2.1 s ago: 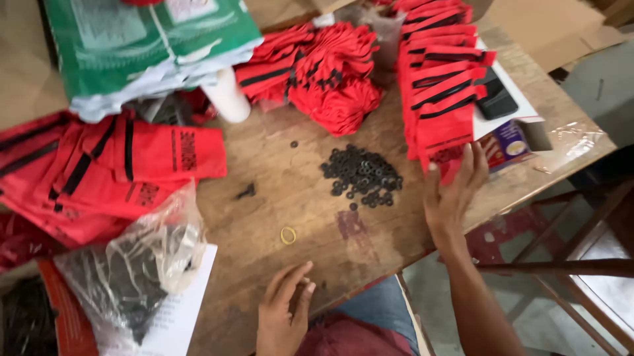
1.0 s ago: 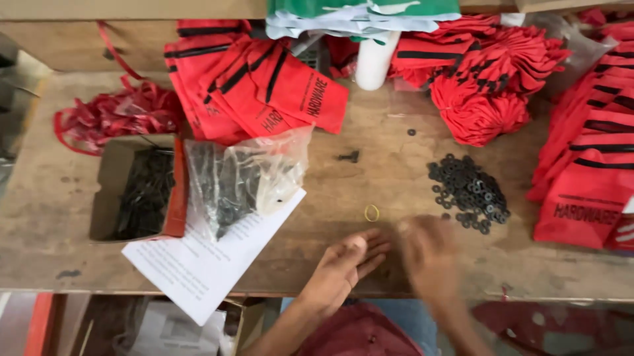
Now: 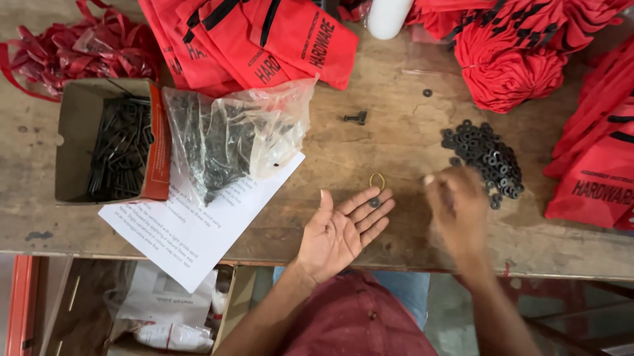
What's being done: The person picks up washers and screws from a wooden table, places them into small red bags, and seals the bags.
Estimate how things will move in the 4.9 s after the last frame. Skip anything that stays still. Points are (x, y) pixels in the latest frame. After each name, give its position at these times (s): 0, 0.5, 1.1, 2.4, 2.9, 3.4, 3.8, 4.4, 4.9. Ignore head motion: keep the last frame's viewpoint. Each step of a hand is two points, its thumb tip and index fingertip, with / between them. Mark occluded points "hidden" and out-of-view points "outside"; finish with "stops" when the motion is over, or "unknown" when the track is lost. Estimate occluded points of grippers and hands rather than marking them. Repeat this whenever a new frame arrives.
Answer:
right hand: (432, 183)/(434, 178) (425, 201)/(429, 202) (448, 165)/(453, 160) (385, 209)/(385, 200) (418, 216)/(426, 210) (375, 256)/(365, 231) (375, 255)/(372, 215) (377, 259)/(371, 221) (380, 263)/(370, 237)

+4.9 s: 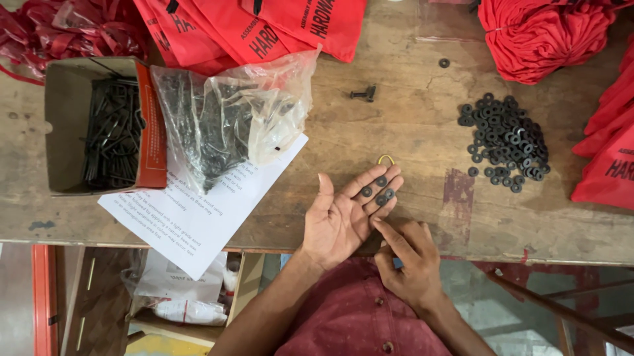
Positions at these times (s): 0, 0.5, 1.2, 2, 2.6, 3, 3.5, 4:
right hand: (387, 245)/(376, 220) (390, 244)/(378, 221) (388, 244)/(378, 222) (505, 160)/(518, 142) (464, 167)/(464, 150) (404, 178)/(400, 167) (493, 150)/(506, 130) (495, 151)/(498, 143)

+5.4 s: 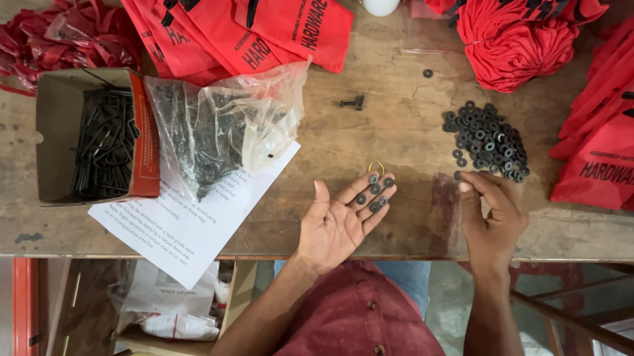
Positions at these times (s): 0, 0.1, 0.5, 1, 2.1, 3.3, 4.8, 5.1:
right hand: (464, 185)/(467, 173) (470, 184)/(473, 175) (488, 159)/(491, 151) (466, 174)/(469, 164) (399, 179)/(404, 169) (475, 151)/(478, 143) (411, 195)/(405, 181) (413, 193)/(406, 179)

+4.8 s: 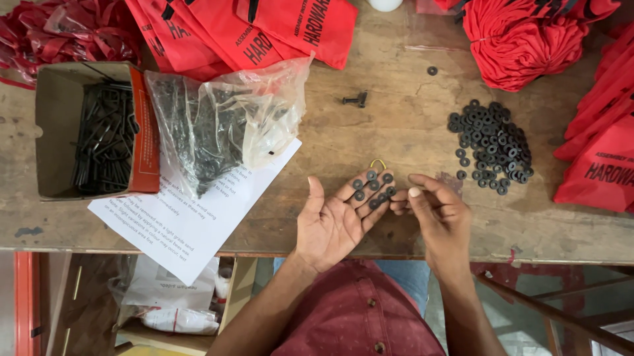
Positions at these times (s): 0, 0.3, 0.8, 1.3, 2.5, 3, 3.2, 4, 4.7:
handful of black washers: (373, 189) (374, 189) (374, 188) (376, 189) (372, 188) (373, 187) (372, 187) (371, 189) (360, 199)
left hand: (309, 176)/(373, 173) (308, 175)/(373, 173) (309, 176)/(374, 172) (309, 175)/(375, 171) (310, 176)/(373, 172) (309, 175)/(373, 172) (309, 175)/(373, 172) (314, 176)/(373, 172) (345, 185)/(358, 190)
right hand: (414, 193)/(408, 179) (416, 192)/(409, 177) (417, 192)/(410, 179) (417, 191)/(409, 179) (413, 192)/(405, 179) (413, 192)/(405, 180) (413, 191)/(405, 180) (411, 193)/(404, 182) (400, 200)/(382, 187)

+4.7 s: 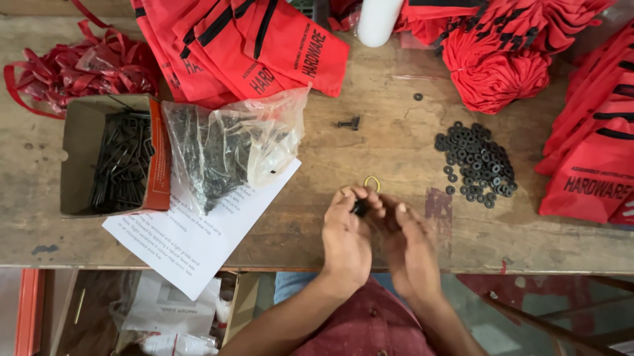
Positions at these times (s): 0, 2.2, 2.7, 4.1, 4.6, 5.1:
handful of black washers: (361, 208) hidden (469, 223) hidden hidden hidden
red zippered hardware pouch: (302, 48) (339, 136) (392, 229) hidden hidden (481, 222)
left hand: (347, 195)/(359, 199) (332, 145)/(350, 125) (400, 209)/(424, 203) unknown
right hand: (399, 209)/(382, 198) (355, 31)/(333, 68) (502, 191)/(448, 199) unknown

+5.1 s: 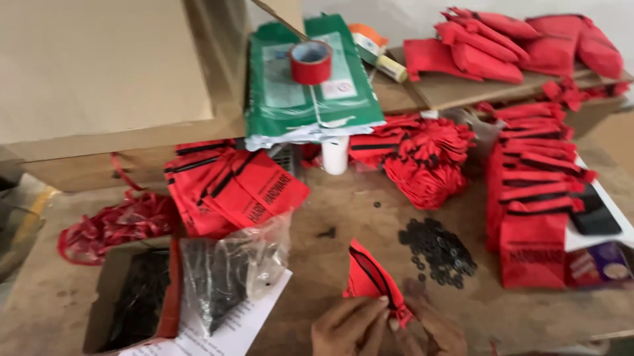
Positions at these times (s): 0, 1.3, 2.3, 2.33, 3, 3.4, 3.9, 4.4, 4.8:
red zippered hardware pouch: (372, 285) (414, 314) (403, 283) (405, 283) (447, 315) (551, 278) (529, 263) (512, 268) (512, 268)
left hand: (382, 310)/(382, 296) (365, 309)/(359, 297) (398, 315)/(392, 295) (397, 315)/(393, 295) (405, 315)/(405, 302) (398, 316)/(401, 301) (365, 336)/(368, 330) (352, 342)/(356, 333) (352, 341)/(353, 333)
right hand: (400, 343)/(399, 323) (439, 314)/(433, 303) (408, 315)/(407, 299) (409, 314)/(409, 298) (458, 323)/(455, 304) (586, 277)/(588, 274) (523, 301)/(525, 291) (410, 269)/(417, 249) (408, 259)/(408, 248)

